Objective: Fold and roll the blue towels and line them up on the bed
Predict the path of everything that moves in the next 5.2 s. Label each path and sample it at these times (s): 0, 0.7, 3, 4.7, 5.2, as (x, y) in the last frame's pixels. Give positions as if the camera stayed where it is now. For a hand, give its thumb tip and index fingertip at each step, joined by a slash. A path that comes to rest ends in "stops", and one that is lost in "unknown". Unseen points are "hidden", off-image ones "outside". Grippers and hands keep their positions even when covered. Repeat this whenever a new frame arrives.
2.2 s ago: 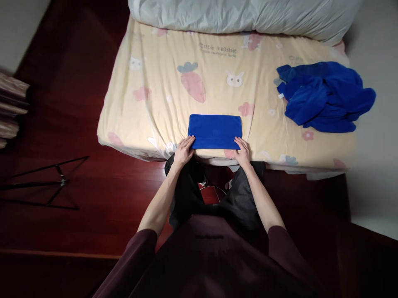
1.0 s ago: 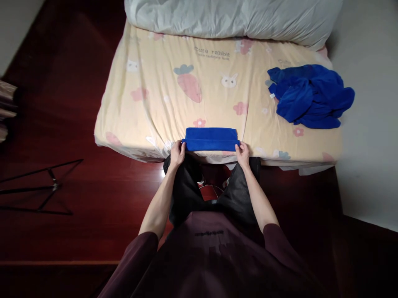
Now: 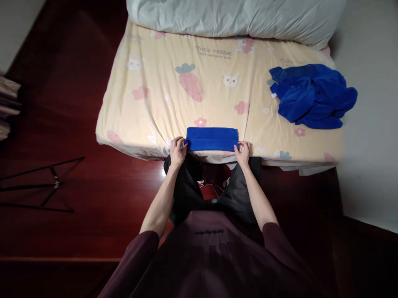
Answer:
blue towel: (212, 139) (212, 138) (206, 142) (124, 98) (115, 94)
right hand: (236, 145)/(237, 144) (229, 151)/(231, 141) (220, 149)/(214, 138) (118, 123)/(126, 119) (106, 116)/(116, 111)

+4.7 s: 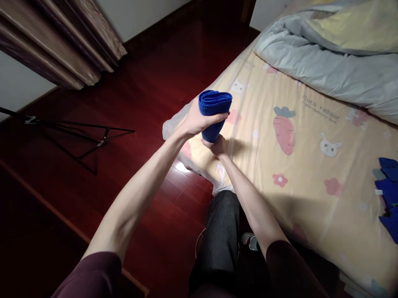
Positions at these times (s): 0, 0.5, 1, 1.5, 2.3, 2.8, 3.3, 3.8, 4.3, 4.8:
blue towel: hidden hidden hidden hidden outside (303, 288) outside outside outside outside
right hand: (200, 140)/(207, 137) (198, 132)/(206, 128) (218, 146)/(245, 123) (365, 226)/(378, 228) outside/(396, 248) outside outside outside outside outside

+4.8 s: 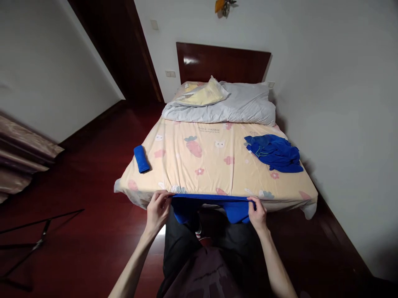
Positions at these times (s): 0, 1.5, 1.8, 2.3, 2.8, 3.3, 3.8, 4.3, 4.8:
blue towel: (210, 204) (207, 188) (209, 148) (208, 164) (207, 169) stops
left hand: (169, 197)/(174, 196) (143, 161)/(141, 163) (145, 134)/(143, 133) (164, 177)/(167, 177) (162, 184)/(165, 184) (194, 171)/(195, 163) (196, 174)/(195, 168) (172, 175)/(166, 170) (186, 169)/(182, 162)
right hand: (253, 200)/(248, 199) (270, 171)/(274, 171) (270, 146)/(270, 145) (252, 179)/(250, 179) (252, 186)/(250, 187) (211, 172)/(211, 166) (208, 174)/(209, 168) (244, 175)/(248, 171) (231, 168)/(234, 162)

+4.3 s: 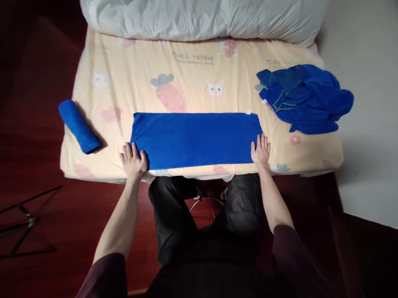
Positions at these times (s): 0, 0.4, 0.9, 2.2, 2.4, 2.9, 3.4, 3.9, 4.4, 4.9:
left hand: (143, 152)/(132, 143) (164, 142)/(154, 130) (196, 128)/(194, 118) unknown
right hand: (254, 143)/(259, 135) (236, 134)/(240, 123) (202, 129)/(200, 119) (259, 113)/(259, 114) (256, 114)/(260, 110) (249, 122)/(253, 114) (254, 154)/(259, 143) (255, 178)/(260, 170) (239, 188)/(250, 177) (237, 187)/(249, 177)

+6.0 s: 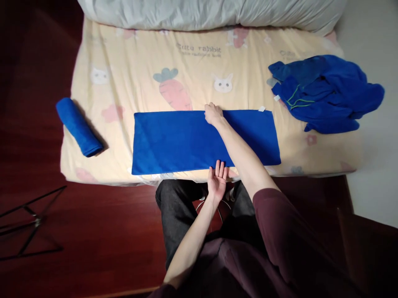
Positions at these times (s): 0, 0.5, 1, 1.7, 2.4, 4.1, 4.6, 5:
blue towel: (206, 140) (207, 139) (210, 139) (178, 115) (186, 227) (211, 138) (212, 138) (212, 146)
left hand: (211, 166)/(216, 160) (213, 168)/(217, 161) (212, 172)/(215, 168) unknown
right hand: (206, 115)/(205, 112) (206, 106)/(205, 103) (207, 101)/(206, 99) unknown

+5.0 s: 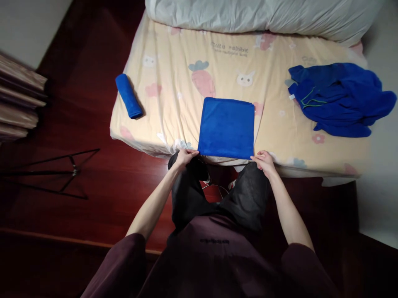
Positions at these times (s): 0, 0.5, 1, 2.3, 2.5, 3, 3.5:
blue towel: (227, 128) (227, 128) (226, 130) (226, 111) (226, 114) stops
right hand: (249, 158)/(259, 155) (248, 127)/(258, 125) (248, 103)/(254, 102) (246, 93)/(248, 92) (234, 96)/(236, 91) (233, 106)/(235, 97) (227, 132)/(227, 120)

